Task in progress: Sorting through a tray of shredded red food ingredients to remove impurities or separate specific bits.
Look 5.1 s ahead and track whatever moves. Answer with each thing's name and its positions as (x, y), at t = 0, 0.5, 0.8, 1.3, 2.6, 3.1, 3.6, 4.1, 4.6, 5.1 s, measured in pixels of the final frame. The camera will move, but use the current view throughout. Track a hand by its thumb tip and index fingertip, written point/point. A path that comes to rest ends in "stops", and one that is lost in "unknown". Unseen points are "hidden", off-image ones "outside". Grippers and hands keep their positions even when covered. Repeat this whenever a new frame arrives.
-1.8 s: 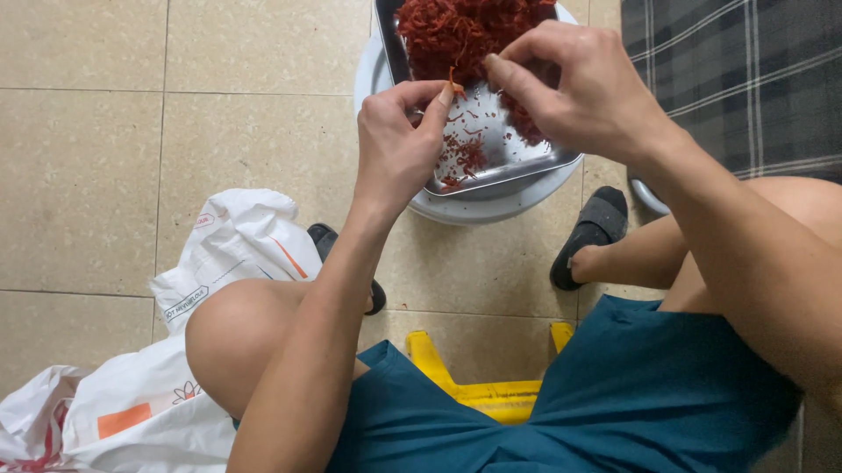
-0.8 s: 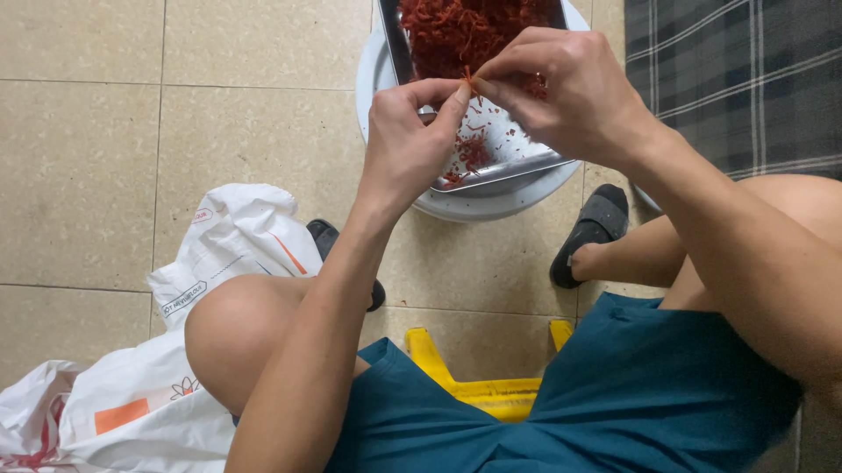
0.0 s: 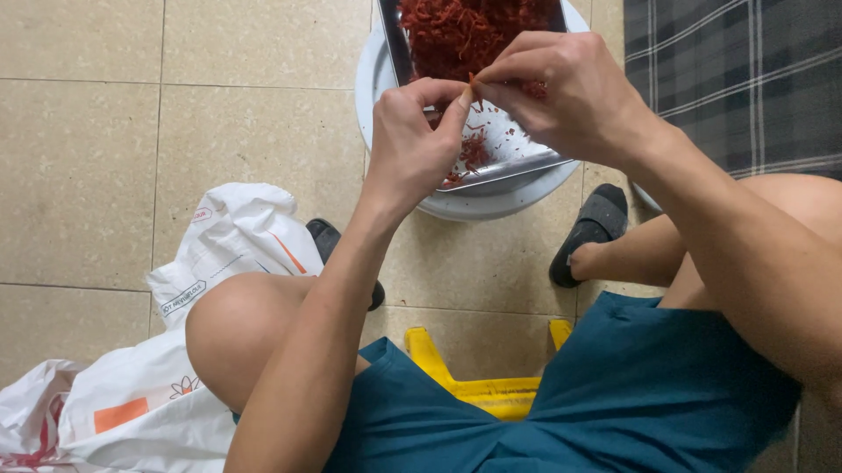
small clump of red shreds: (474, 87) (462, 83) (443, 95) hidden hidden hidden (476, 49) (468, 46) (474, 23) (492, 31)
left hand: (467, 101)/(471, 92) (444, 95)/(451, 90) (427, 104)/(436, 105) (453, 101)/(451, 107) (428, 19)/(440, 14) (455, 49)/(464, 30) (472, 71)/(460, 1) (467, 72)/outside (469, 39)/(467, 27) (487, 44)/(494, 33)
right hand: (489, 92)/(482, 80) (485, 76)/(484, 76) (510, 64)/(507, 55) (492, 97)/(476, 91) unknown

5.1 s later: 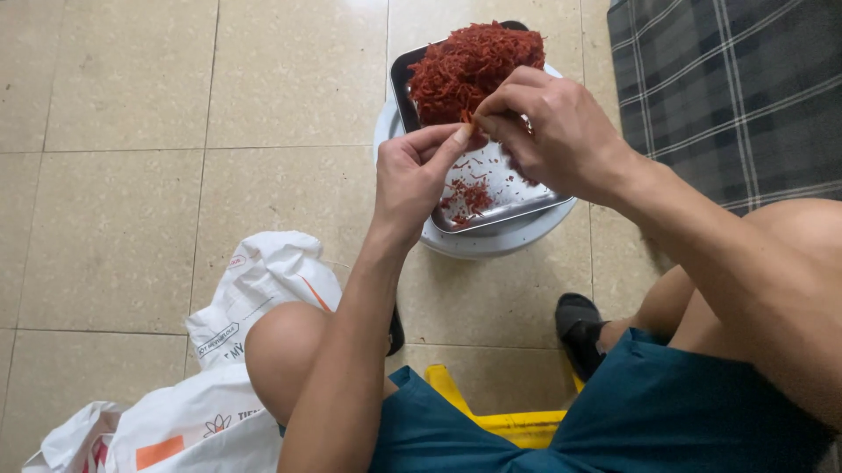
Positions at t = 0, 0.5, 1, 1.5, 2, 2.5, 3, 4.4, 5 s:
left hand: (467, 137)/(474, 127) (467, 137)/(474, 120) (472, 148)/(481, 123) (463, 139)/(465, 117) (453, 127)/(453, 113) (474, 138)/(476, 122) (473, 136)/(473, 119) (465, 132)/(470, 119) (465, 130)/(468, 117)
right hand: (487, 124)/(484, 120) (497, 129)/(494, 117) (493, 134)/(489, 125) (492, 123)/(494, 123) (505, 112)/(503, 106) (493, 124)/(495, 118) (493, 128)/(493, 122) (497, 137)/(501, 129) (491, 133)/(508, 126)

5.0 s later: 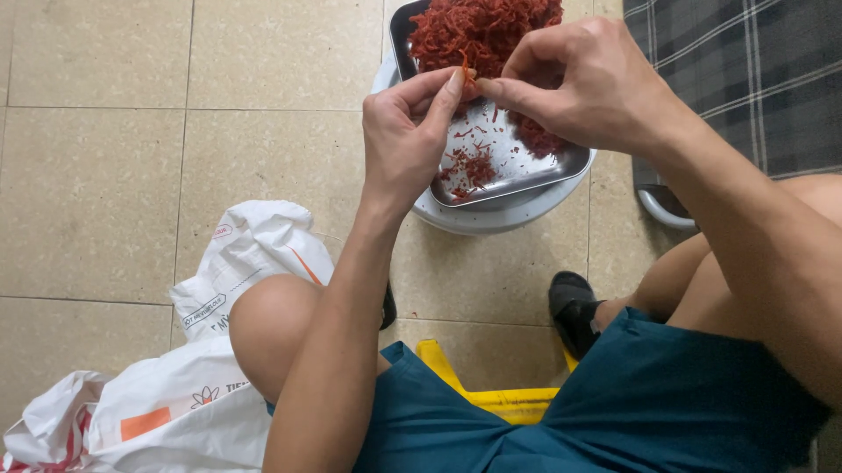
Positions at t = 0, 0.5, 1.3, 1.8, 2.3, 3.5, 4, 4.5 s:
small clump of red shreds: hidden hidden hidden hidden (437, 119) (482, 83) (473, 86) (475, 86)
left hand: (462, 85)/(464, 70) (469, 96)/(473, 77) (456, 128)/(457, 131) (450, 92)/(457, 115) (401, 71)/(446, 72) (443, 110)/(460, 70) (462, 88)/(472, 88) (474, 103)/(475, 86)
right hand: (490, 89)/(508, 81) (488, 81)/(488, 70) (504, 107)/(495, 98) (498, 134)/(482, 115) (472, 169)/(486, 150) (505, 74)/(494, 59) (496, 85)/(493, 80) (497, 86)/(489, 79)

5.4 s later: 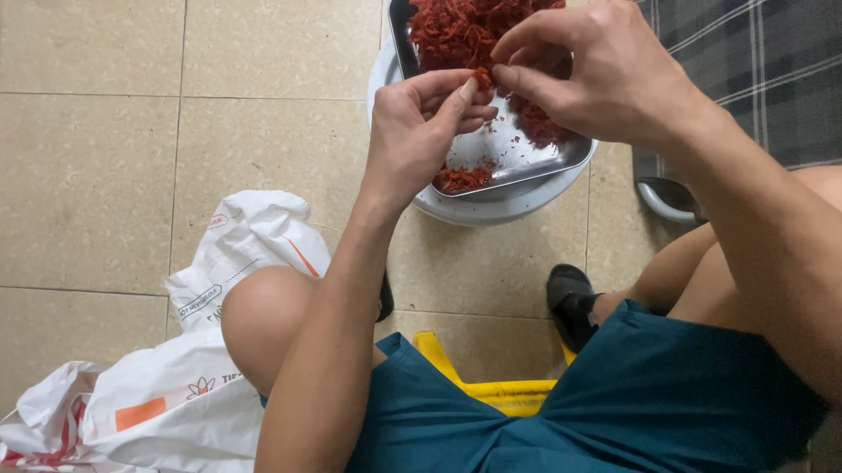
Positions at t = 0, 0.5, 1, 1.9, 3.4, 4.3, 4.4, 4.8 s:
left hand: (473, 91)/(480, 77) (465, 83)/(469, 76) (465, 89)/(469, 81) (466, 88)/(468, 78) (465, 144)/(464, 138) (446, 84)/(448, 21) (447, 90)/(437, 18) (439, 135)/(406, 50)
right hand: (510, 69)/(504, 49) (515, 64)/(506, 50) (513, 58)/(505, 43) (495, 83)/(486, 71) (516, 111)/(493, 97) (471, 87)/(458, 78) (465, 88)/(452, 88) (435, 120)/(435, 121)

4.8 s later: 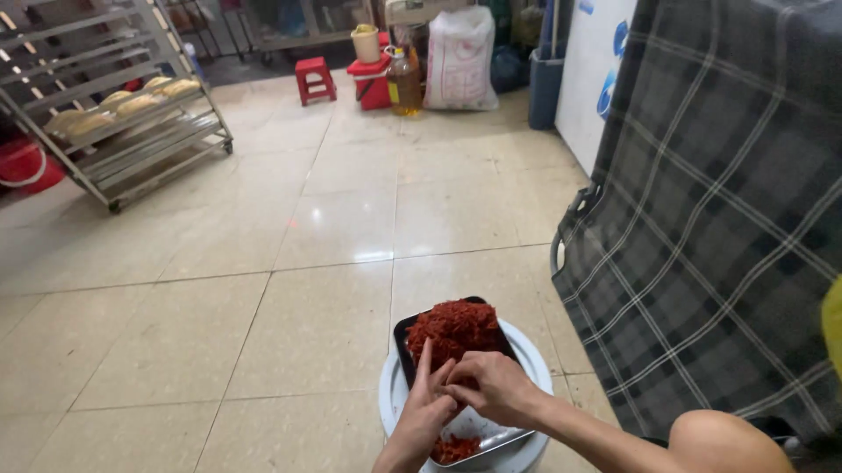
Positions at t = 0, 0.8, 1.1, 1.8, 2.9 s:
left hand: (453, 402)/(429, 343) (454, 379)/(466, 384) (458, 371)/(463, 369) (466, 363)/(470, 378) (473, 377)/(465, 349)
right hand: (449, 390)/(450, 391) (466, 375)/(464, 374) (470, 367)/(472, 361) (497, 370)/(485, 356) (490, 359)/(487, 357)

